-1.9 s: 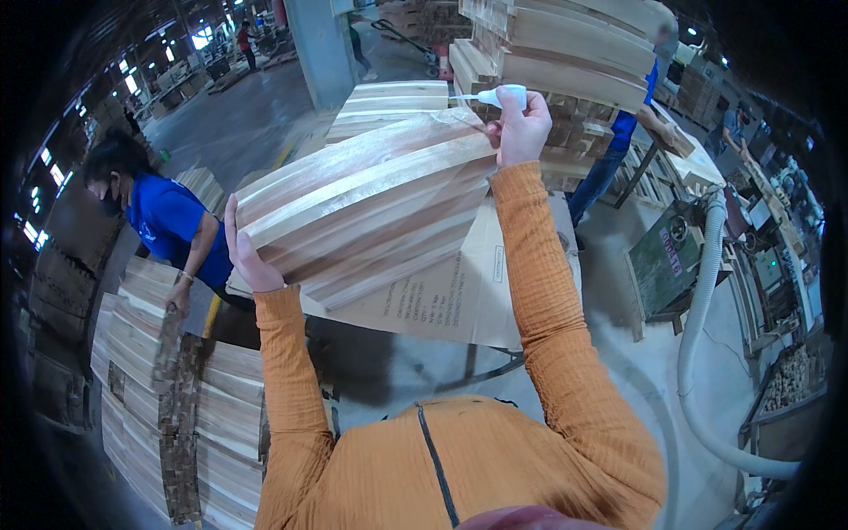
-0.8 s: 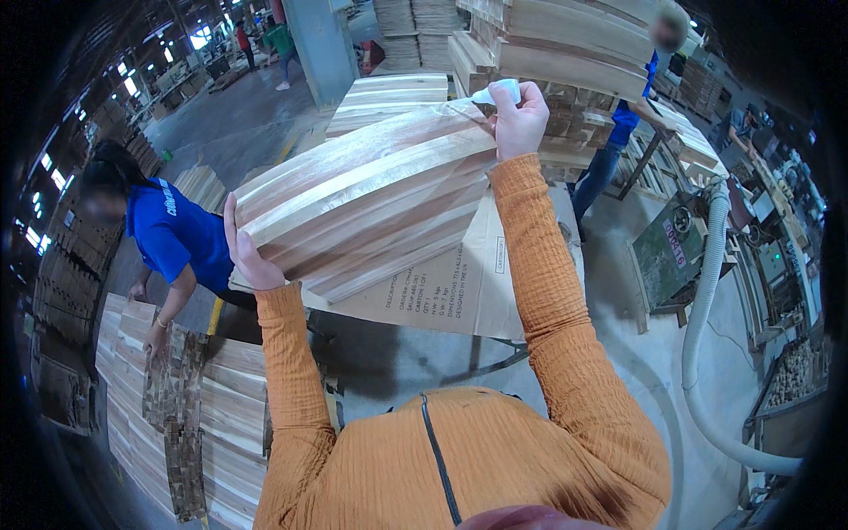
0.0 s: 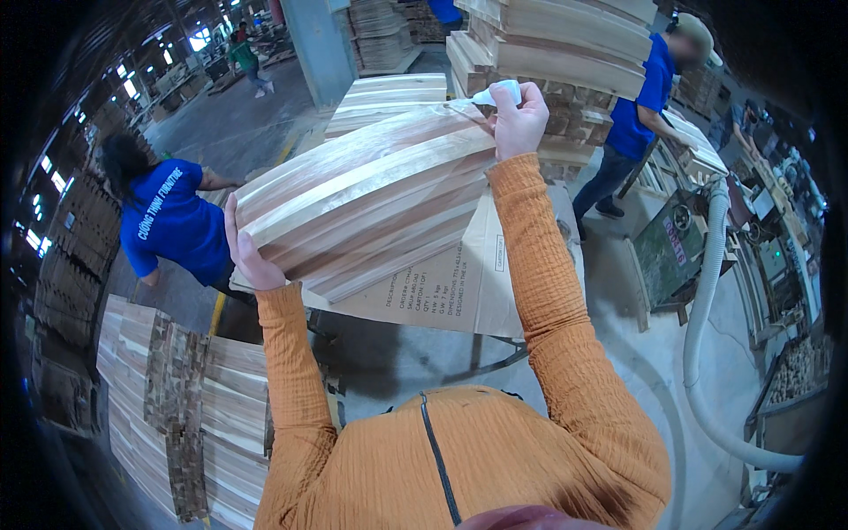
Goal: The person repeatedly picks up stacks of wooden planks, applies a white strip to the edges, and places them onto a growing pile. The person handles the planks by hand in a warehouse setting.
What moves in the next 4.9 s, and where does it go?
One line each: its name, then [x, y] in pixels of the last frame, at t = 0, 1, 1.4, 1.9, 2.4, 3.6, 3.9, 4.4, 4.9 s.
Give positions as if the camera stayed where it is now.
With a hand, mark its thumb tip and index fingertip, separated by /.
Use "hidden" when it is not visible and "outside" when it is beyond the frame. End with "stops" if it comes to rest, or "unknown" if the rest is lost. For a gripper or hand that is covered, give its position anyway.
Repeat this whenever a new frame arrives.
striped wooden panel: [368, 203] [366, 206] [366, 203] [367, 203] [362, 210] [352, 368] [249, 441] [205, 512] [193, 505]
small white glue bottle: [500, 94] [497, 92] [562, 181] [581, 304] [573, 296] hidden hidden hidden hidden
left hand: [243, 234]/[234, 196] [240, 234]/[231, 196] [239, 231]/[232, 195] [241, 233]/[230, 197] [222, 269]/[235, 217] [253, 390]/[273, 378] [208, 495]/[220, 478] outside outside
right hand: [493, 84]/[502, 94] [501, 83]/[507, 93] [565, 187]/[562, 181] [566, 300]/[573, 300] [568, 290]/[573, 282] [394, 336]/[380, 342] [290, 389]/[288, 396] [185, 446]/[192, 454] [171, 459]/[178, 465]

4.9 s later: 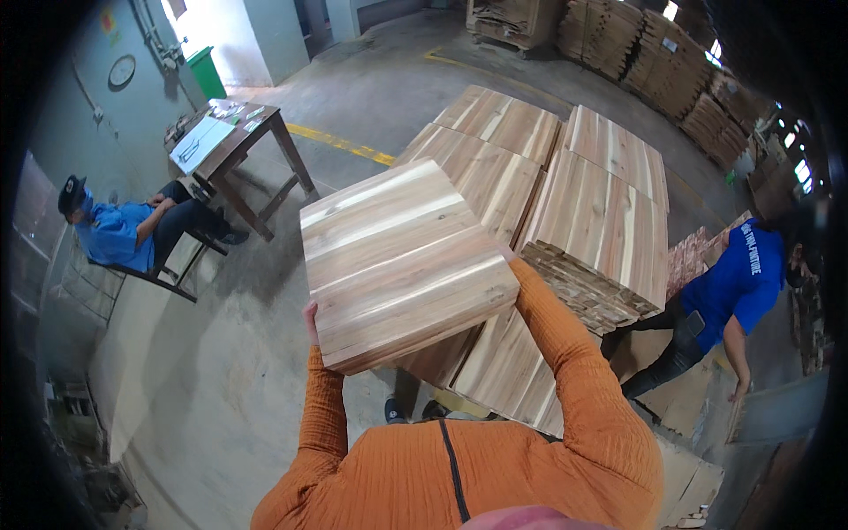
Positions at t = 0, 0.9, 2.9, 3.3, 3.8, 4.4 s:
striped wooden panel: [400, 265] [438, 170] [466, 186] stops
left hand: [312, 302]/[331, 287] [423, 204]/[394, 207] [509, 180]/[500, 171] [452, 347]/[463, 343] [534, 430]/[541, 424] outside
right hand: [471, 247]/[460, 250] [553, 226]/[558, 221] [545, 229]/[552, 220] [562, 273]/[558, 277] outside outside

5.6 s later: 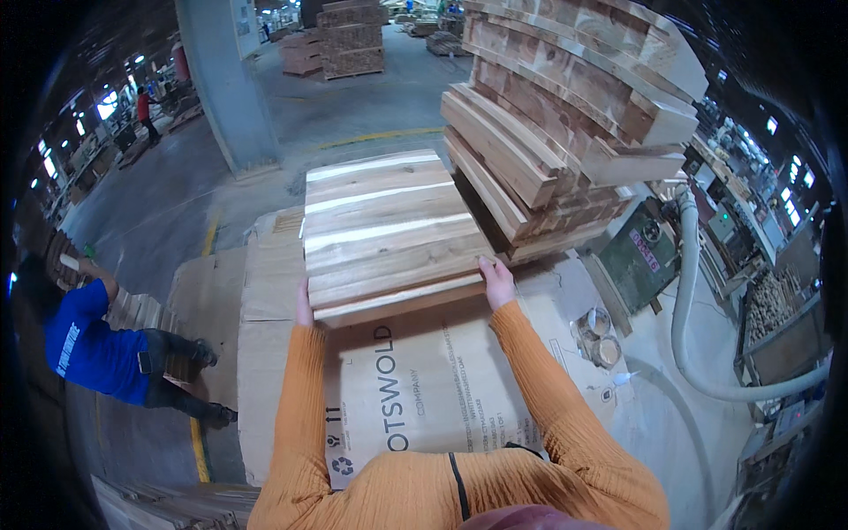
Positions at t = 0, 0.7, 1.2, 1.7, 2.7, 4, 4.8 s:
striped wooden panel: [391, 232] [397, 297] [396, 316] [408, 356] [506, 453] [487, 435] [438, 439]
left hand: [302, 277]/[322, 273] [305, 277]/[310, 275] [317, 322]/[293, 311] [294, 443]/[276, 419] outside outside outside
right hand: [481, 259]/[478, 257] [495, 316]/[499, 314] [498, 324]/[494, 324] [543, 356]/[529, 352] [623, 362]/[605, 338] [612, 339]/[584, 313] [566, 314]/[550, 298]

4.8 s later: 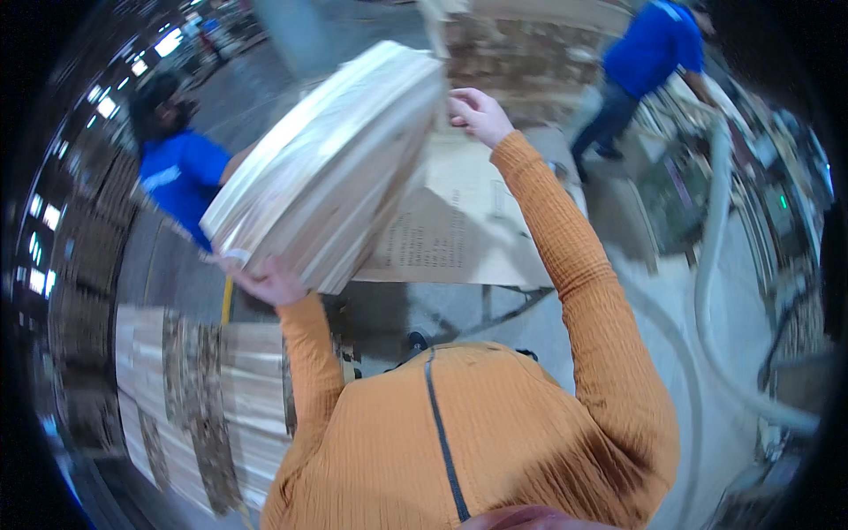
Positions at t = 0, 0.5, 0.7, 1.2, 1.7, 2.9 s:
striped wooden panel: [334, 172] [353, 158] [337, 156] [342, 153] [350, 154] [338, 148]
left hand: [269, 249]/[228, 250] [282, 247]/[241, 247] [274, 231]/[235, 228] [294, 230]/[244, 215] [303, 237]/[249, 222] [296, 204]/[241, 195]
right hand: [461, 101]/[460, 97] [579, 205]/[580, 201] [577, 205]/[580, 198] [572, 212]/[575, 199] [585, 198]/[588, 201] [262, 198]/[250, 196]

